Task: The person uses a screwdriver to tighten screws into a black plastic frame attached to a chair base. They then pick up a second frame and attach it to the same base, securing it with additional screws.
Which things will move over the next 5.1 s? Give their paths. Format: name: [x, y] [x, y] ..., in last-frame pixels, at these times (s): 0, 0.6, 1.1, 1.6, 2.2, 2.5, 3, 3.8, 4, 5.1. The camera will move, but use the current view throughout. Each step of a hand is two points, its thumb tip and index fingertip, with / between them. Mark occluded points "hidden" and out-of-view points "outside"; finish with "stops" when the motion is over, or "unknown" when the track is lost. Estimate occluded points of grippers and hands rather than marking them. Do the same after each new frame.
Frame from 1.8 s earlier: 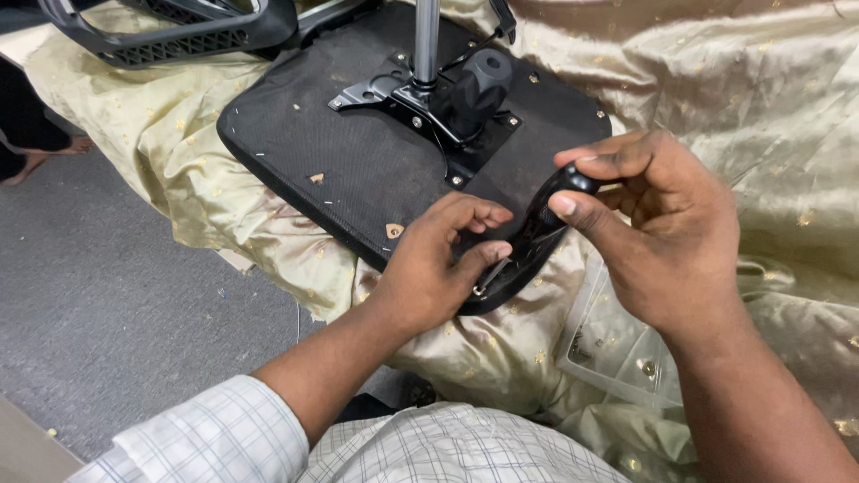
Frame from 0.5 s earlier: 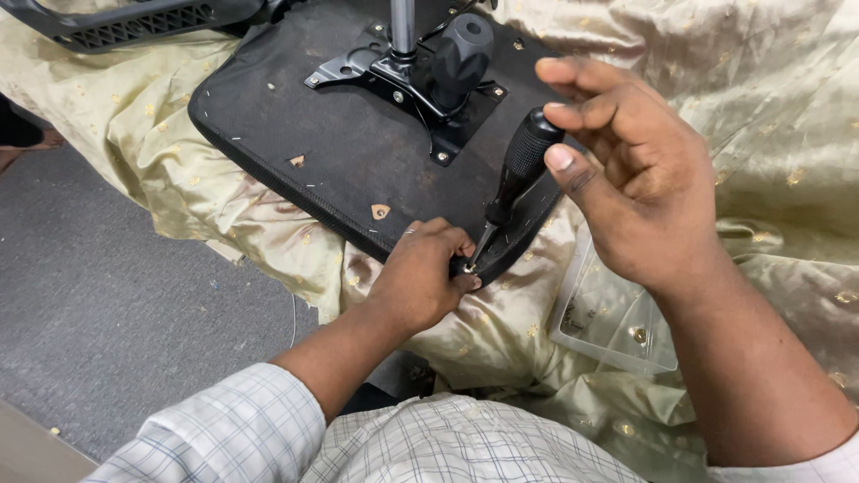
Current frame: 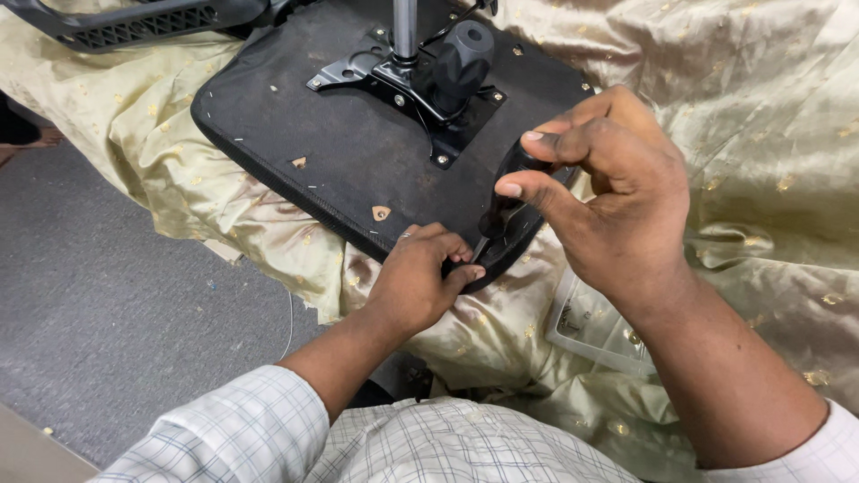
black-handled screwdriver: [502, 209] [490, 198] [504, 211] [508, 213] [462, 205] [473, 218] [480, 199] [482, 198] [476, 209] [480, 220]
right hand: [503, 182]/[535, 163] [512, 173]/[512, 141] [526, 189]/[535, 154] [527, 190]/[551, 151] [462, 211]/[454, 158] [472, 208]/[475, 150] [457, 201]/[496, 141] [461, 201]/[497, 140] [499, 168]/[491, 132] [489, 137]/[488, 153]

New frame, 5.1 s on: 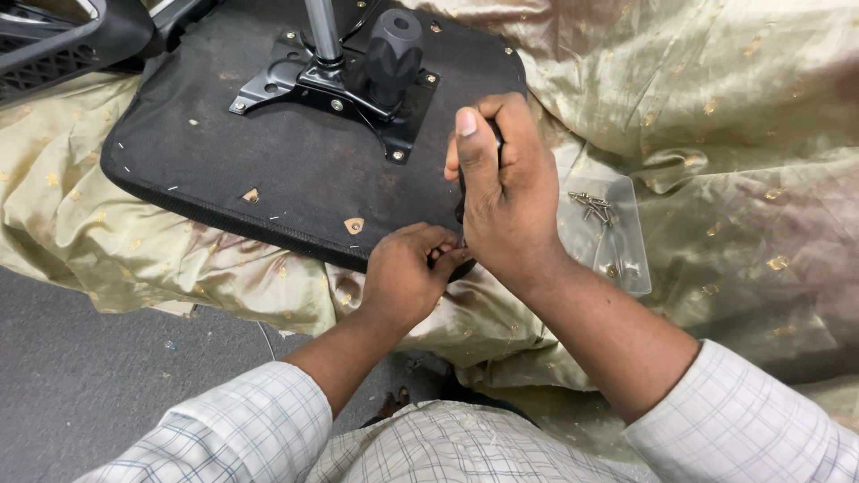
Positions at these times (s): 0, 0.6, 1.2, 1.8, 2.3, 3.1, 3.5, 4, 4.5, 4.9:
black-handled screwdriver: [463, 201] [461, 176] [402, 161] [331, 143] [206, 133] [229, 152] [244, 142] [292, 131] [324, 139] [347, 144]
small silver screw: hidden hidden hidden [558, 198] [438, 194] [372, 232] [370, 230] stops
left hand: [465, 254]/[454, 249] [459, 251]/[456, 250] [447, 239]/[443, 239] [426, 216]/[428, 222] [331, 191]/[333, 197] [340, 203]/[343, 205] [343, 199]/[347, 203] [357, 203]/[357, 213] [360, 214]/[358, 219] [362, 212]/[363, 215]
right hand: [471, 121]/[465, 137] [533, 181]/[519, 180] [575, 226]/[581, 214] [574, 199]/[572, 196] [446, 201]/[438, 191] [372, 231]/[372, 223] [365, 231]/[371, 226] [369, 234]/[364, 219] [371, 233]/[373, 222] [374, 234]/[373, 221]

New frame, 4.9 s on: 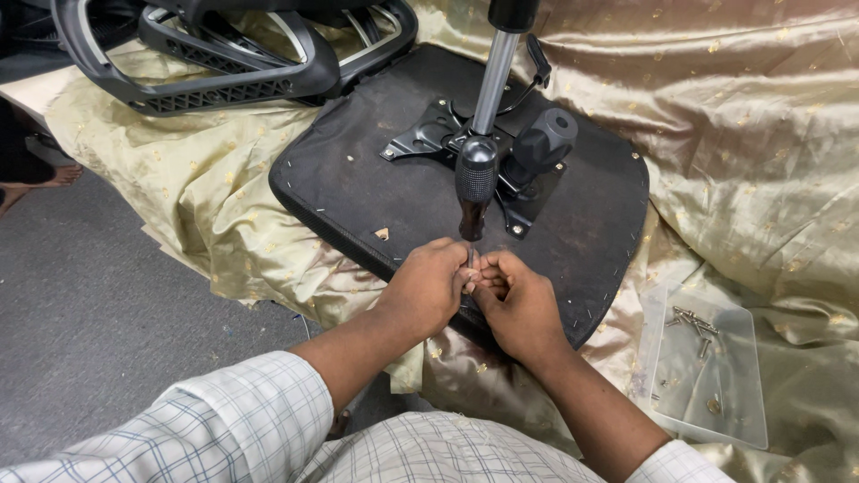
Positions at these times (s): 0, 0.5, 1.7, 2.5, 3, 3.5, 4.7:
black-handled screwdriver: [474, 201] [497, 197] [514, 206] [517, 209] [526, 224] [516, 222] [517, 212]
left hand: [470, 265]/[469, 267] [478, 269]/[469, 274] [484, 290]/[479, 280] [481, 291]/[476, 272] [481, 292]/[477, 270] [480, 290]/[481, 250] [482, 290]/[479, 261]
right hand: [471, 285]/[474, 273] [482, 233]/[523, 155] [534, 197]/[545, 143] [538, 182]/[549, 160] [519, 202]/[557, 169] [507, 202]/[554, 179] [512, 173]/[541, 156]

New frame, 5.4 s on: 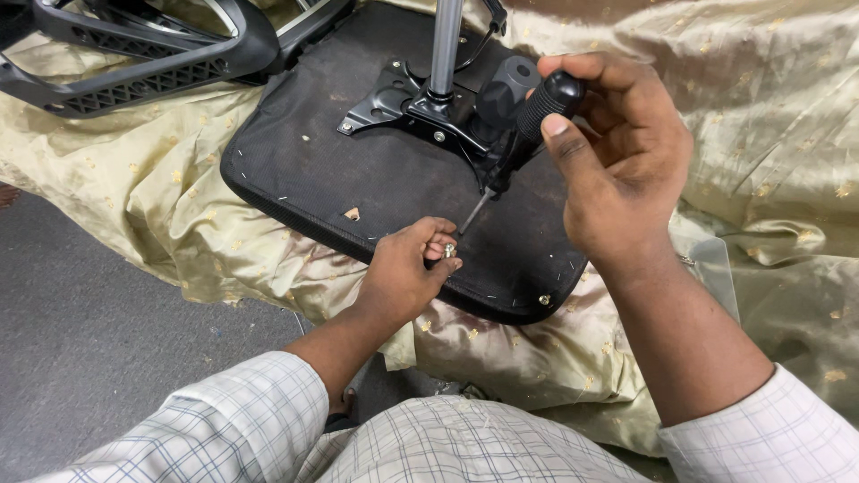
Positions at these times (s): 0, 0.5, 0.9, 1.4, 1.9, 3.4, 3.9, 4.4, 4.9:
black-handled screwdriver: [517, 150] [520, 158] [550, 256] [662, 351] [649, 321] [513, 259] [516, 256] [523, 256] [521, 271]
small silver screw: [450, 250] [450, 250] [482, 233] [629, 272] hidden hidden hidden hidden hidden
small silver screw: hidden hidden hidden hidden [624, 258] [460, 178] [467, 164] [474, 164] [446, 190]
left hand: [458, 261]/[453, 228] [458, 260]/[452, 230] [491, 242]/[486, 232] [636, 268]/[630, 255] [616, 271]/[617, 257] [450, 184]/[464, 178] [457, 177]/[465, 167] [466, 180]/[472, 170] [445, 207]/[450, 169]
right hand: [553, 121]/[574, 64] [558, 133]/[579, 84] [575, 170]/[559, 158] [651, 274]/[646, 279] [629, 254]/[631, 251] [459, 189]/[458, 171] [464, 177]/[466, 156] [474, 179]/[479, 159] [473, 195]/[476, 184]

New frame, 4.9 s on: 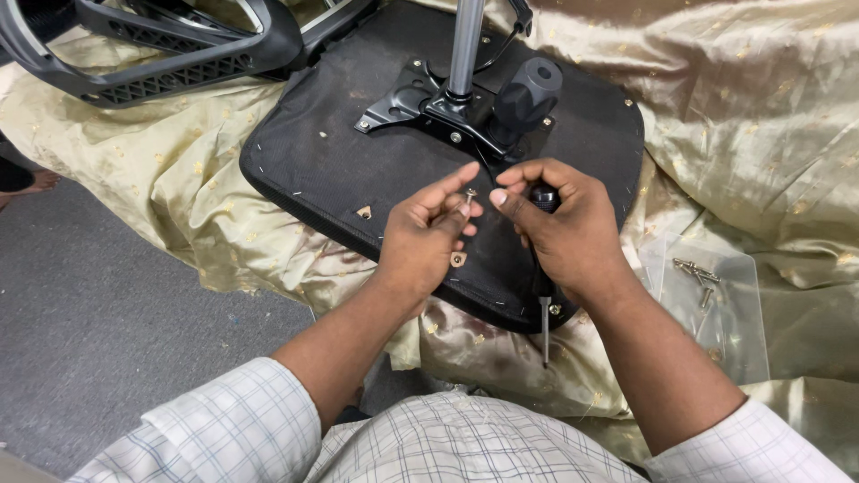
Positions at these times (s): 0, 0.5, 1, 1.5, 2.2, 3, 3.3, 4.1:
black-handled screwdriver: [544, 279] [549, 225] [562, 218] [526, 191] [511, 184] [484, 182] [480, 198] [478, 190]
small silver screw: [470, 195] [458, 252] [454, 254] [456, 258] [457, 258] hidden hidden hidden
left hand: [468, 211]/[475, 173] [456, 250]/[460, 240] [452, 253]/[456, 250] [452, 263]/[455, 251] [460, 265]/[455, 256] [463, 266]/[458, 254] [464, 267]/[455, 256] [457, 254]/[463, 243]
right hand: [498, 201]/[501, 189] [553, 197]/[560, 147] [571, 190]/[583, 132] [538, 166]/[572, 107] [504, 179]/[542, 114] [514, 155]/[504, 123] [469, 170]/[491, 128] [491, 162]/[485, 127]

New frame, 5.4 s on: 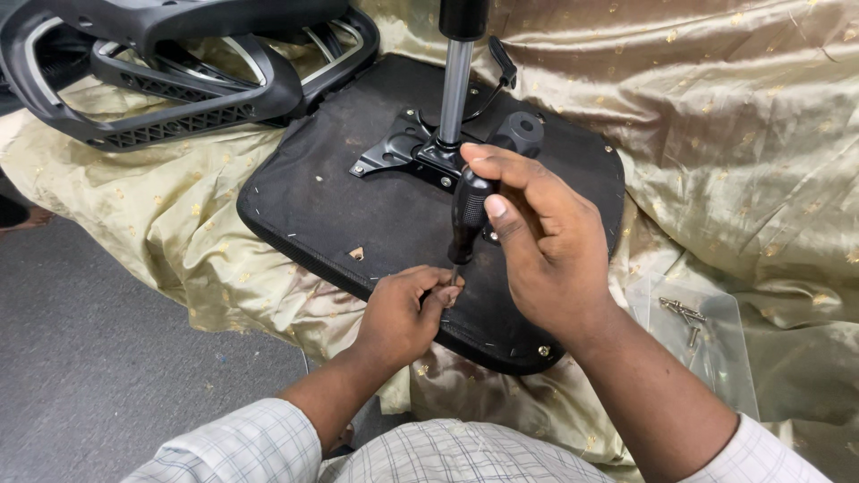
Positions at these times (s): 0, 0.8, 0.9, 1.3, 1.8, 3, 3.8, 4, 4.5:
black-handled screwdriver: [466, 224] [468, 237] [470, 238] [473, 239] [473, 242] [472, 237] [467, 241] [458, 237] [465, 243]
left hand: [450, 288]/[458, 280] [461, 290]/[452, 280] [457, 289]/[456, 280] [464, 293]/[453, 284] [466, 298]/[464, 285] [457, 281]/[455, 279] stops
right hand: [492, 204]/[480, 169] [462, 217]/[468, 178] [470, 216]/[473, 176] [467, 215]/[485, 181] [463, 220]/[480, 181] [485, 213]/[492, 183] [472, 222]/[479, 190] [476, 225]/[472, 188] [470, 225]/[484, 191]

